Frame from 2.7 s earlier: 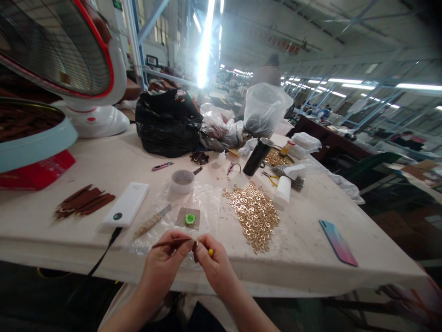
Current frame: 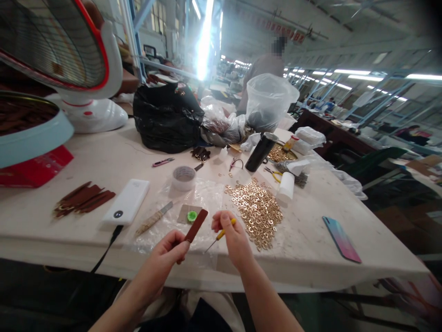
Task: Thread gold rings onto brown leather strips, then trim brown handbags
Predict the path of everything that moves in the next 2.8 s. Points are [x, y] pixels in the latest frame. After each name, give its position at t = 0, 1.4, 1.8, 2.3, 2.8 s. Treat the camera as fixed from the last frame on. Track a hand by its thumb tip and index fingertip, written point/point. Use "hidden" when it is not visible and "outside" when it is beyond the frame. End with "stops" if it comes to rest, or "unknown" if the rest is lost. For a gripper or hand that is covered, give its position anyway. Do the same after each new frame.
yellow-handled awl: [220, 235] [220, 209] [217, 221] [215, 238] [201, 244]
brown leather strip: [195, 228] [182, 215] [189, 217] [198, 228] [194, 229]
left hand: [190, 243]/[184, 251] [180, 230]/[175, 237] [186, 235]/[181, 243] [188, 243]/[183, 253] [183, 248]/[178, 252]
right hand: [222, 214]/[214, 223] [223, 197]/[215, 207] [230, 204]/[218, 217] [208, 227]/[203, 234] [183, 247]/[185, 249]

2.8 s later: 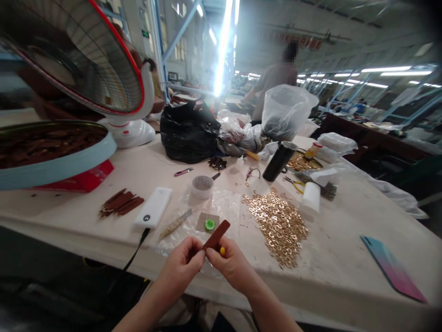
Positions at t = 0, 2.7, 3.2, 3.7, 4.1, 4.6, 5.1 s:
yellow-handled awl: [222, 251] hidden hidden [213, 254] [260, 253] [260, 262] [266, 224]
bunch of brown leather strips: hidden hidden hidden [141, 185] [227, 246] [218, 237] [214, 233]

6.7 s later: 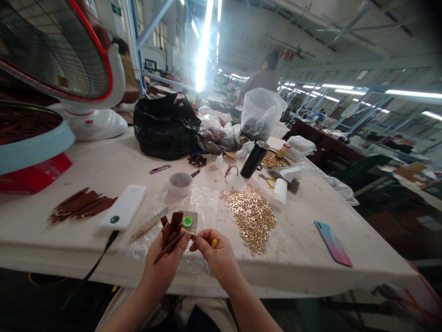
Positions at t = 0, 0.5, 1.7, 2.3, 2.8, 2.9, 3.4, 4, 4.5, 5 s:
yellow-handled awl: [214, 243] [208, 247] [207, 255] [209, 252] [207, 250] [206, 248] [203, 242] [214, 213] [208, 214] [212, 213]
bunch of brown leather strips: [171, 231] [171, 230] [178, 237] [184, 243] [181, 243] [182, 242] [175, 238] [156, 224] [153, 226] [153, 227]
brown leather strip: [170, 247] [174, 231] [184, 230] [200, 239] [205, 233] [202, 232] [199, 229] [178, 216] [176, 217] [175, 219]
left hand: [188, 235]/[185, 235] [190, 235]/[185, 238] [192, 244]/[182, 257] [195, 256]/[197, 244] [195, 252]/[195, 243] [194, 251]/[194, 242] [192, 245]/[187, 247] [171, 228]/[164, 238] [168, 230]/[162, 242] [168, 232]/[160, 247]
right hand: [194, 239]/[196, 242] [195, 242]/[197, 244] [194, 250]/[193, 255] [195, 247]/[195, 247] [195, 242]/[189, 240] [193, 241]/[187, 241] [188, 239]/[185, 240] [212, 202]/[209, 211] [204, 205]/[201, 214] [209, 204]/[205, 214]

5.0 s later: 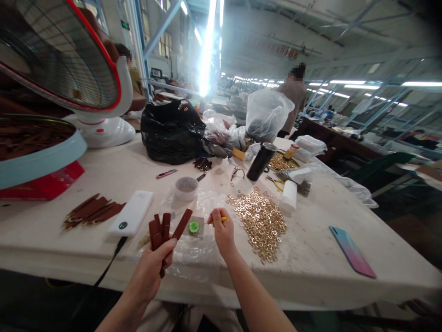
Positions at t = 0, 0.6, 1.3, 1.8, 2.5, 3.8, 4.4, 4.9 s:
yellow-handled awl: [219, 219] [217, 220] [220, 232] [215, 246] [208, 253] [191, 253] [189, 259] [229, 236]
bunch of brown leather strips: [160, 234] [160, 234] [171, 235] [175, 241] [176, 243] [161, 242] [75, 225] [169, 237]
brown leather strip: [182, 225] [181, 225] [195, 225] [202, 233] [201, 238] [183, 235] hidden hidden
left hand: [175, 239]/[166, 254] [176, 239]/[168, 253] [189, 242]/[182, 248] [195, 252]/[188, 247] [190, 256]/[190, 247] [171, 254]/[176, 237] [94, 217]/[103, 221] [185, 246]/[186, 243]
right hand: [215, 210]/[212, 219] [212, 211]/[209, 220] [230, 213]/[221, 227] [199, 239]/[196, 249] [190, 257]/[186, 254] [168, 253]/[170, 255] [167, 258]/[168, 257] [214, 230]/[215, 236]

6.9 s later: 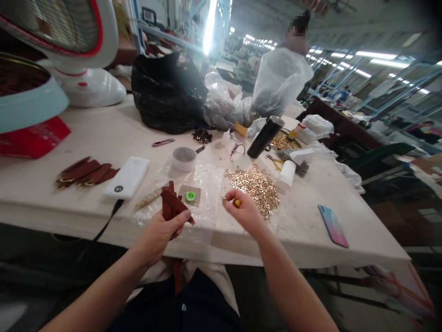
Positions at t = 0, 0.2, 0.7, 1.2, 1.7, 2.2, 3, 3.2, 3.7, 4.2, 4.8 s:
yellow-handled awl: [236, 203] [219, 218] [211, 219] [202, 223] [204, 222] [207, 223] [205, 220] [205, 218] [217, 192] [211, 190] [214, 198]
bunch of brown leather strips: [171, 205] [165, 196] [163, 202] [166, 204] [166, 204] [178, 214] [177, 214] [174, 208] [165, 198] [160, 197] [162, 199]
brown leather strip: [179, 206] [172, 196] [167, 200] [172, 199] [168, 201] [189, 204] [203, 203] [195, 203] [185, 193] [180, 192] [188, 194]
small gold ring: [224, 198] [198, 216] [192, 213] [190, 213] [188, 213] hidden hidden hidden hidden hidden hidden
left hand: [190, 212]/[184, 219] [192, 202]/[184, 212] [188, 204]/[180, 216] [188, 208]/[178, 216] [187, 209]/[175, 222] [194, 220]/[184, 234] [192, 222]/[191, 219] [188, 218]/[186, 216] [179, 204]/[175, 206] [176, 201]/[171, 204] [181, 207]/[175, 209]
right hand: [223, 201]/[224, 202] [199, 216]/[204, 218] [192, 215]/[197, 219] [189, 214]/[189, 221] [189, 218]/[191, 225] [190, 219]/[194, 225] [191, 211]/[188, 213] [199, 201]/[194, 212] [215, 180]/[209, 190] [209, 180]/[205, 189] [231, 180]/[218, 193]

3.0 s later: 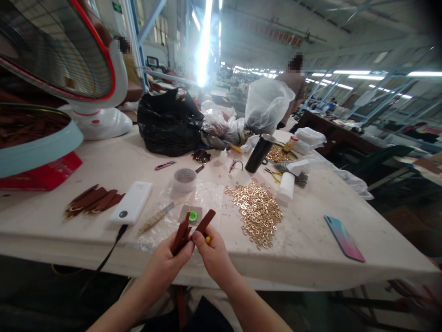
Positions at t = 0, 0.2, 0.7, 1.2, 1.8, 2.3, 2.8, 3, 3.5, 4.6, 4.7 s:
yellow-handled awl: [208, 240] [207, 238] [218, 210] [213, 209] [215, 217] [208, 234] [201, 236] [190, 234] [189, 251] [248, 216] [246, 218]
bunch of brown leather strips: [180, 236] [177, 229] [169, 219] [164, 219] [166, 222] [170, 227] [168, 228] [157, 227] [73, 201] [187, 236] [194, 234]
brown leather strip: [204, 222] [198, 223] [187, 214] [183, 213] [190, 214] [198, 220] [194, 224] [184, 221] hidden hidden hidden
left hand: [195, 243]/[194, 240] [192, 239]/[189, 237] [183, 225]/[179, 227] [180, 223]/[175, 226] [184, 228]/[179, 230] [189, 237]/[184, 237] [182, 237]/[180, 238] [175, 234]/[175, 235] [86, 203]/[81, 207] [195, 242]/[196, 237] [201, 241]/[202, 238]
right hand: [194, 232]/[191, 234] [201, 221]/[197, 233] [215, 198]/[211, 208] [210, 199]/[207, 208] [229, 198]/[219, 212] [192, 228]/[187, 235] [182, 237]/[180, 237] [172, 236]/[172, 234] [170, 251]/[171, 250] [244, 212]/[241, 213] [246, 216]/[243, 216]

